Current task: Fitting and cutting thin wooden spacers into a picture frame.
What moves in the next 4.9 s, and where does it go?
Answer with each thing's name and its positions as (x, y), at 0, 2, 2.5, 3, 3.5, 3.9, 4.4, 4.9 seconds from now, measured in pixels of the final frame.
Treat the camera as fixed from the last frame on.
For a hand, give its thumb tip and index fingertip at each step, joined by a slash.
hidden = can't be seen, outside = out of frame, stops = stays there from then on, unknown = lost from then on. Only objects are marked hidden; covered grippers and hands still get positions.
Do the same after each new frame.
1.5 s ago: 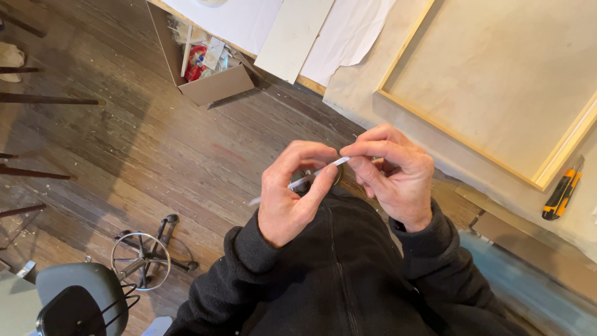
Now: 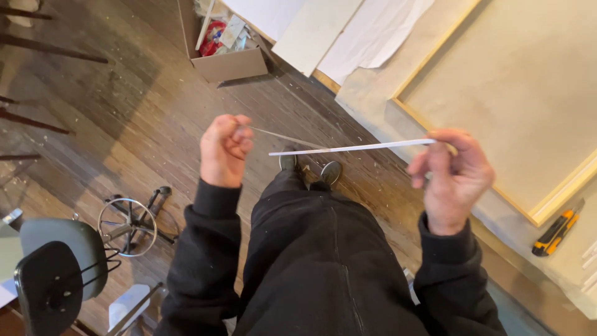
thin white spacer strip: (354, 147) hidden hidden (388, 189) (419, 186) (424, 152) (430, 150) (428, 156)
yellow and black utility knife: (557, 231) (557, 231) (557, 231) (557, 231) (557, 231) (557, 231) (561, 214) (577, 237)

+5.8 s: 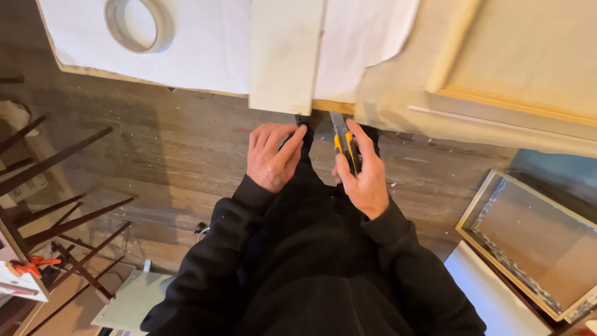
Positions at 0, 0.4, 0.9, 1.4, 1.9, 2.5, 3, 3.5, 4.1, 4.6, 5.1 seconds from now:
yellow and black utility knife: (346, 146) (312, 117) stops
left hand: (303, 141)/(307, 128) (303, 117)/(312, 102) (298, 119)/(310, 115) (302, 121)/(313, 108) (302, 121)/(313, 106) (299, 119)/(305, 101) stops
right hand: (340, 155)/(350, 123) (317, 123)/(323, 96) (318, 127)/(326, 99) (315, 128)/(320, 101) (317, 128)/(320, 101) (318, 129)/(319, 104) (317, 129)/(317, 103) (315, 130)/(314, 104) (317, 128)/(317, 101) (316, 128)/(316, 101) (313, 129)/(311, 102)

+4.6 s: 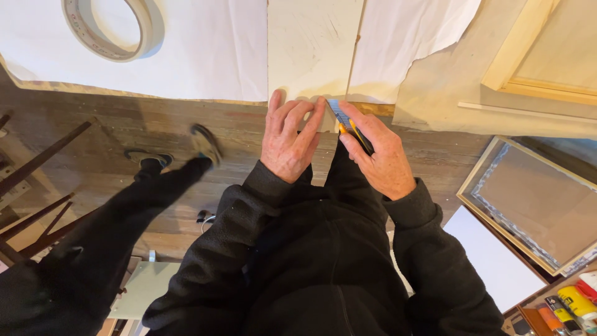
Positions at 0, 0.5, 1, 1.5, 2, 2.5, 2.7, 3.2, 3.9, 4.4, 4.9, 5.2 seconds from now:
thin white spacer strip: (541, 114) (541, 114) (541, 114) (541, 114) (541, 114) (556, 107) (557, 107) (565, 106) (569, 107) (571, 108) (564, 114) (564, 114)
yellow and black utility knife: (353, 131) (352, 132) (353, 133) (456, 161) (528, 142) (531, 137) (530, 137) (529, 137) (533, 138) (539, 140) (496, 155) (389, 135)
small white tape piece: hidden hidden hidden (432, 120) (502, 107) (496, 104) (496, 104) (497, 102) hidden hidden hidden hidden
left hand: (318, 124)/(326, 101) (318, 124)/(324, 104) (320, 122)/(321, 105) (359, 144)/(354, 118) (466, 142)/(495, 118) (460, 137)/(497, 108) (460, 136)/(500, 106) (460, 136)/(504, 104) (454, 134)/(499, 99) (450, 132)/(499, 101) (440, 160)/(468, 132) (348, 142)/(345, 119)
right hand: (344, 134)/(343, 102) (341, 137)/(339, 105) (342, 138)/(339, 105) (446, 163)/(458, 131) (512, 145)/(526, 113) (514, 141)/(529, 109) (514, 140)/(529, 108) (514, 140)/(529, 108) (515, 142)/(532, 109) (521, 144)/(539, 110) (484, 157)/(508, 122) (377, 141)/(381, 107)

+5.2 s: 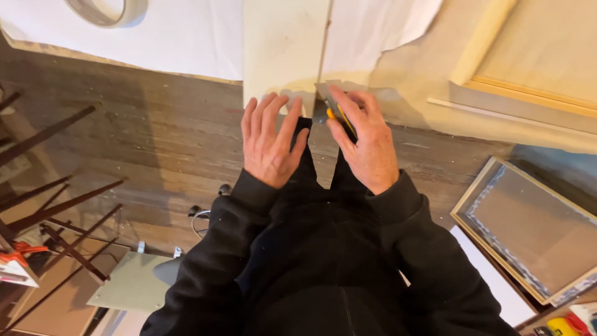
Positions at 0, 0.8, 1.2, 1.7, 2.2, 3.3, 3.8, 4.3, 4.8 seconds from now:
yellow and black utility knife: (340, 115) (328, 108) (327, 108) (328, 107) (328, 106) (324, 107) (321, 109) (369, 123) outside
small white tape piece: hidden hidden hidden hidden hidden hidden hidden (339, 94) (594, 141)
left hand: (308, 124)/(302, 99) (297, 105)/(304, 88) (293, 104)/(302, 84) (294, 105)/(301, 84) (292, 105)/(301, 82) (305, 125)/(298, 81) (306, 129)/(293, 84) (307, 118)/(288, 89) (511, 161)/(552, 136)
right hand: (329, 121)/(331, 87) (316, 112)/(316, 82) (316, 113)/(315, 83) (319, 112)/(318, 80) (319, 112)/(313, 78) (313, 115)/(307, 81) (312, 119)/(305, 87) (359, 132)/(362, 99) (589, 178)/outside

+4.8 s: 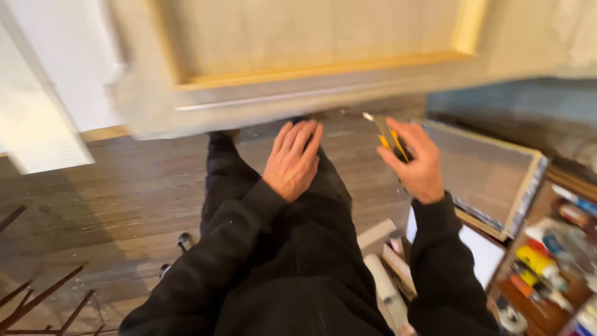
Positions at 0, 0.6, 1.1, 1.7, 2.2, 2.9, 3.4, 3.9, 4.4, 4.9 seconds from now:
thin white spacer strip: (294, 95) (294, 95) (281, 99) (279, 99) (280, 99) (282, 97) (285, 96) stops
yellow and black utility knife: (392, 141) (426, 105) stops
small white tape piece: (368, 117) (394, 87) stops
left hand: (316, 154)/(321, 126) (367, 121)/(378, 93) (371, 114)/(383, 91) (371, 127)/(385, 89) (372, 128)/(384, 89) (374, 130)/(378, 97) (374, 129)/(381, 95) (374, 129)/(384, 89) (374, 129)/(383, 87) (375, 128)/(381, 93)
right hand: (380, 149)/(389, 121) (413, 113)/(415, 88) (415, 106)/(414, 83) (416, 106)/(414, 82) (416, 107)/(412, 82) (415, 109)/(412, 84) (415, 108)/(413, 84) (413, 107)/(409, 83) stops

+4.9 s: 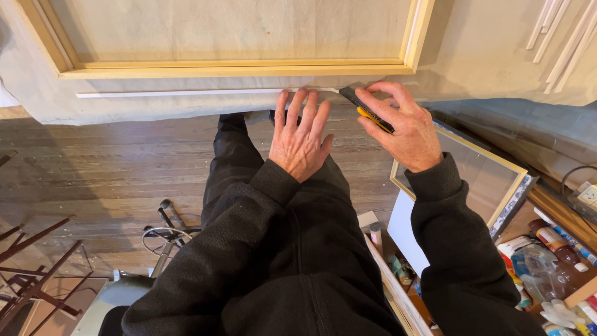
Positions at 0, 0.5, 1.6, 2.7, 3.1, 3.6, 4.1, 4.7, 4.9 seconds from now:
thin white spacer strip: (207, 91) (206, 92) (206, 94) (229, 90) (154, 115) stops
yellow and black utility knife: (369, 112) (369, 112) (367, 113) (386, 139) (291, 117) (94, 132) outside (14, 223) (30, 210)
left hand: (328, 131)/(327, 96) (328, 131)/(327, 98) (325, 132)/(332, 91) (328, 127)/(326, 88) (55, 117)/(12, 101) outside outside (30, 227)/outside (35, 224)/(9, 218)
right hand: (359, 116)/(352, 87) (360, 116)/(352, 89) (360, 116)/(352, 89) (372, 139)/(384, 111) (284, 123)/(278, 83) (91, 145)/(69, 107) outside (9, 226)/outside (26, 216)/(12, 206)

